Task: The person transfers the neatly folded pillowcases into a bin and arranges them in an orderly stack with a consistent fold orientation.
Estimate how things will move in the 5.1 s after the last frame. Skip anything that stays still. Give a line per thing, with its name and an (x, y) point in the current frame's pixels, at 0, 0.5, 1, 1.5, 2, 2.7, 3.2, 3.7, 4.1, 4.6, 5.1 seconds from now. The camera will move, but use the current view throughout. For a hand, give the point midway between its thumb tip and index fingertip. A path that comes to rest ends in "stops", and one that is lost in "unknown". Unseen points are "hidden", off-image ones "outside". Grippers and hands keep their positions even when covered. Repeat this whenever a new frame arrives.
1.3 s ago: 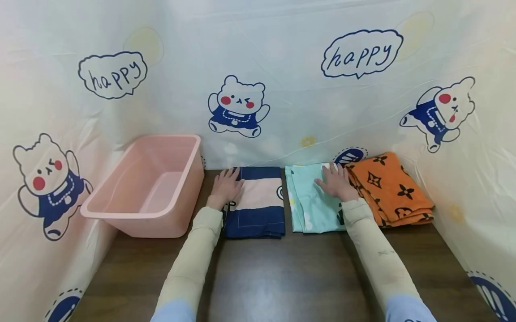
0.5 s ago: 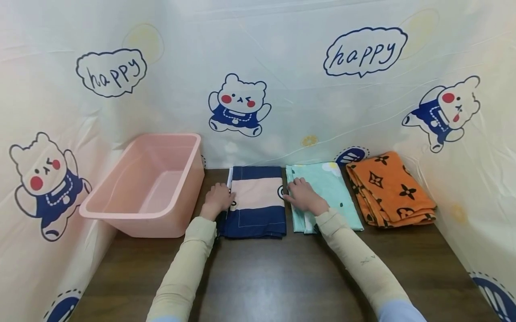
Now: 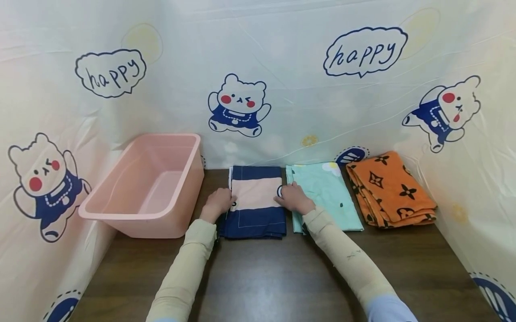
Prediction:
navy and pink striped pillowcase: (255, 200) (255, 200) (256, 200) (256, 199) (257, 199) (256, 196) (254, 193) (251, 193) (249, 193) (245, 190) (241, 184)
left hand: (225, 202) (223, 199) (224, 199) (224, 199) (224, 196) (224, 192) (223, 188) (222, 187) (219, 187) (213, 182) (208, 175)
right hand: (273, 200) (271, 199) (271, 195) (271, 194) (271, 194) (269, 190) (267, 188) (265, 187) (261, 188) (258, 184) (254, 178)

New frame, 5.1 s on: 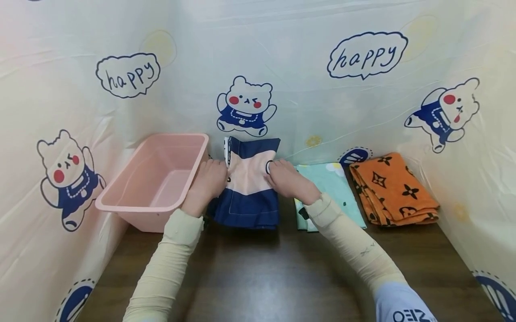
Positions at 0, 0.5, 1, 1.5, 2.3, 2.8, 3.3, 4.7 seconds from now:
navy and pink striped pillowcase: (248, 181) (244, 178) (241, 175) (238, 171) (233, 160) (224, 155) (216, 153) (196, 153)
left hand: (216, 172) (213, 168) (210, 166) (207, 160) (199, 147) (188, 146) (181, 143) (158, 144)
right hand: (260, 175) (257, 173) (253, 169) (252, 166) (247, 156) (241, 152) (232, 149) (214, 151)

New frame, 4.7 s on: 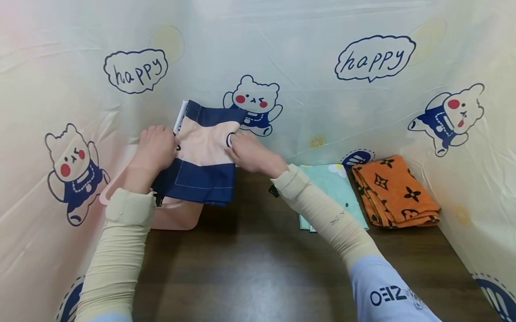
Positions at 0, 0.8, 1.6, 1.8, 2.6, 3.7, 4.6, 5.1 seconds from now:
navy and pink striped pillowcase: (202, 151) (191, 155) (185, 154) (183, 154) (179, 156) (173, 160) (172, 162) (168, 163)
left hand: (165, 141) (151, 143) (146, 142) (144, 142) (141, 142) (133, 149) (133, 151) (129, 152)
right hand: (221, 149) (209, 153) (204, 153) (202, 153) (198, 151) (192, 154) (190, 156) (187, 158)

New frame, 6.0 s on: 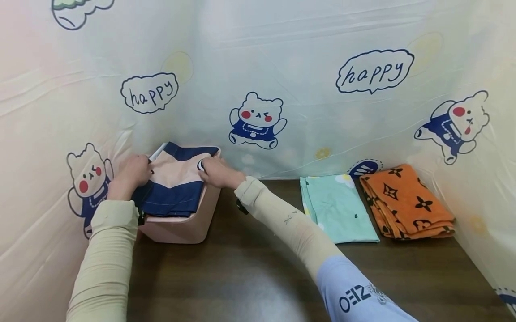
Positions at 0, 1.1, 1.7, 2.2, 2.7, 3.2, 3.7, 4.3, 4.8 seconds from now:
navy and pink striped pillowcase: (175, 179) (175, 179) (172, 183) (181, 196) stops
left hand: (140, 168) (139, 168) (140, 172) (139, 176) (151, 165) (167, 158) (198, 163) (239, 185) (263, 200)
right hand: (194, 173) (192, 173) (193, 172) (192, 173) (196, 169) (209, 168) (237, 173) (272, 183) (302, 190)

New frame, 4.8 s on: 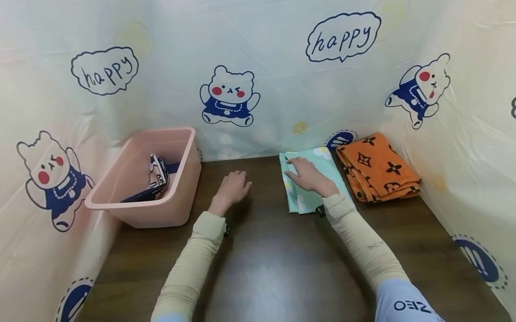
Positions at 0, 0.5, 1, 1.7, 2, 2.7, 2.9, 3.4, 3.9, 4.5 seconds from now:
left hand: (242, 181) (253, 192) (263, 193) (277, 192) stops
right hand: (279, 168) (303, 170) (322, 172) (330, 182) (329, 185) (323, 182) stops

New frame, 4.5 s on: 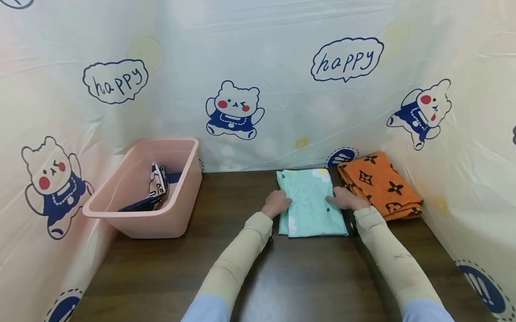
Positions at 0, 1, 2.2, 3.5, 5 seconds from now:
mint green floral pillowcase: (310, 202) (308, 202) (301, 203) (299, 203) (293, 200)
left hand: (281, 203) (277, 202) (273, 202) (270, 201) (263, 197)
right hand: (323, 198) (320, 199) (316, 201) (312, 201) (306, 195)

